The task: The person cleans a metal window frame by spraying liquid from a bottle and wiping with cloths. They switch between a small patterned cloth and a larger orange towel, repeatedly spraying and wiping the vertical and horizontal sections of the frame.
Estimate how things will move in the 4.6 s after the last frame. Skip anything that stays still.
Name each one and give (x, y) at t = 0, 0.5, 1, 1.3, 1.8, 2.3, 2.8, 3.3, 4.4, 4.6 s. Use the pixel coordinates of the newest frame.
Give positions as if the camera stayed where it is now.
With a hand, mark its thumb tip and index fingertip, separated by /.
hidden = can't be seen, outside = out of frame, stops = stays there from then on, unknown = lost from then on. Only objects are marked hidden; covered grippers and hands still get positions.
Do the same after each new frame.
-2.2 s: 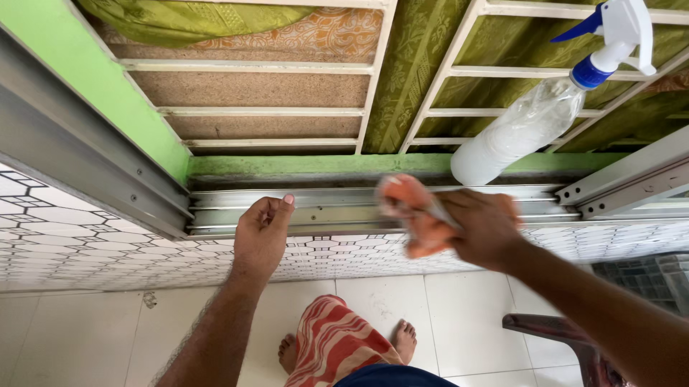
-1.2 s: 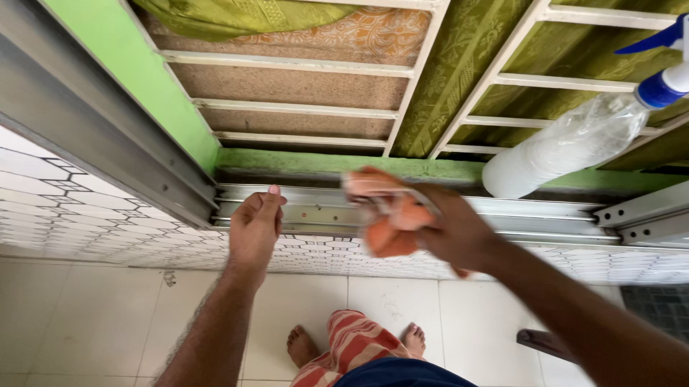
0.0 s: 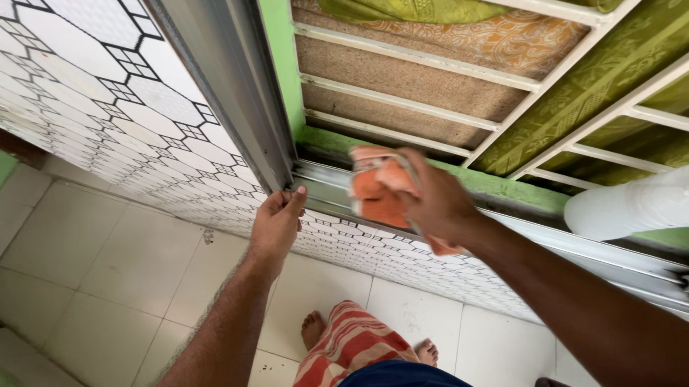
orange striped towel: (390, 193) (464, 235) (372, 205) (341, 193) (384, 213) (366, 214) (362, 207) (376, 224) (333, 201) (331, 191)
left hand: (302, 189)/(302, 210) (322, 196)/(321, 212) (293, 198)/(294, 216) (281, 209)/(282, 219) (286, 210)/(291, 226) (298, 204)/(301, 225) (354, 221)/(333, 160) (353, 230)/(355, 182) (334, 222)/(339, 178) (348, 237)/(339, 166)
right hand: (391, 195)/(396, 157) (459, 284)/(452, 233) (357, 205)/(356, 192) (286, 204)/(298, 185) (385, 234)/(369, 192) (339, 226)/(332, 188) (335, 224)/(316, 188) (412, 234)/(410, 208) (334, 225)/(335, 203) (342, 230)/(342, 209)

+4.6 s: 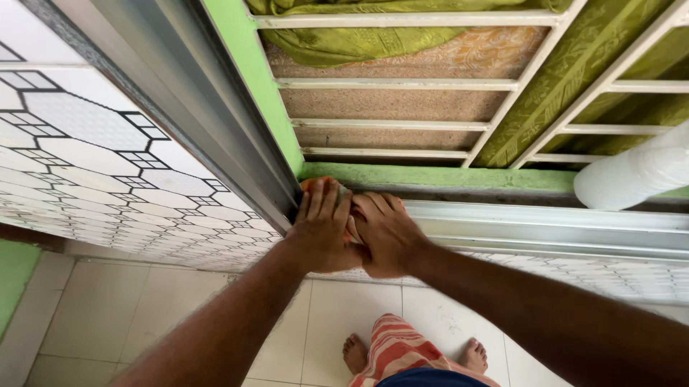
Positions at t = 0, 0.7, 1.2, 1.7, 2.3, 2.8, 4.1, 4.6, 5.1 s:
orange striped towel: (342, 215) (364, 219) (441, 223) (526, 225) (595, 233) (638, 241) (358, 232) (433, 243) (374, 238)
left hand: (368, 257)/(344, 188) (375, 254)/(361, 191) (467, 260)/(450, 200) (550, 265)/(535, 202) (626, 272)/(593, 207) (639, 282)/(591, 220) (304, 272)/(282, 274) (290, 271)/(280, 261) (287, 271)/(278, 267)
right hand: (361, 251)/(356, 230) (374, 235)/(372, 217) (476, 244)/(480, 224) (567, 255)/(571, 229) (647, 260)/(646, 226) (678, 276)/(669, 233) (323, 238)/(317, 221) (400, 249)/(392, 215) (344, 255)/(335, 221)

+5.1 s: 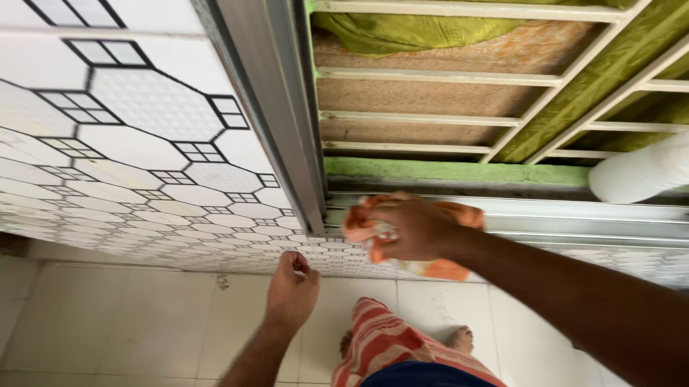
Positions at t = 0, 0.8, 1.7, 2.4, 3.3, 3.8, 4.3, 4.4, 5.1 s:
orange striped towel: (409, 236) (423, 233) (432, 231) (443, 244) (458, 244) (418, 238) (412, 235) (393, 233) (414, 235)
left hand: (315, 270)/(305, 265) (332, 257)/(338, 251) (315, 248)/(318, 253) (309, 252)/(309, 257) (352, 265)/(355, 271) (350, 274)/(353, 280) (339, 274)/(342, 283) (339, 276)/(341, 284) (349, 273)/(350, 280)
right hand: (378, 254)/(366, 218) (398, 253)/(381, 230) (433, 257)/(402, 227) (434, 261)/(398, 237) (445, 264)/(407, 223) (411, 259)/(376, 214) (397, 246)/(372, 207) (378, 240)/(355, 202) (437, 258)/(416, 210)

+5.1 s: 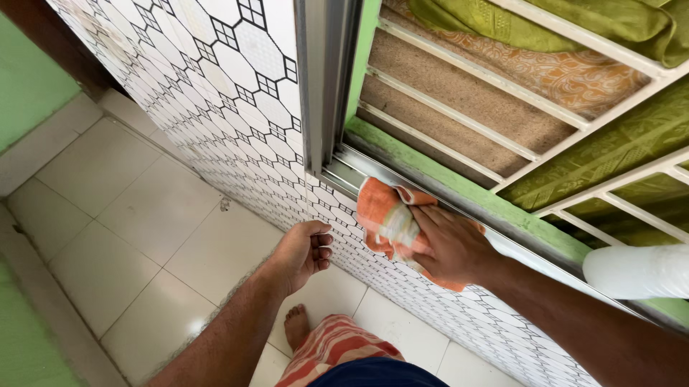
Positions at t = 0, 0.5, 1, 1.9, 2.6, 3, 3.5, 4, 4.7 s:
orange striped towel: (401, 226) (372, 211) (414, 237) (374, 197) (379, 223) (485, 245) (432, 237) (452, 269) (445, 262)
left hand: (326, 227)/(325, 233) (320, 225)/(320, 231) (326, 227)/(322, 235) (345, 203)/(358, 213) (317, 208)/(330, 212) (412, 189)/(422, 213) (386, 189)/(397, 203) (419, 288)/(396, 178) (429, 230)/(437, 202)
right hand: (411, 255)/(414, 206) (366, 208)/(356, 176) (419, 254)/(412, 222) (393, 219)/(399, 180) (384, 219)/(379, 195) (498, 221)/(461, 199) (591, 266)/(491, 241) (470, 289)/(472, 256) (477, 273)/(472, 259)

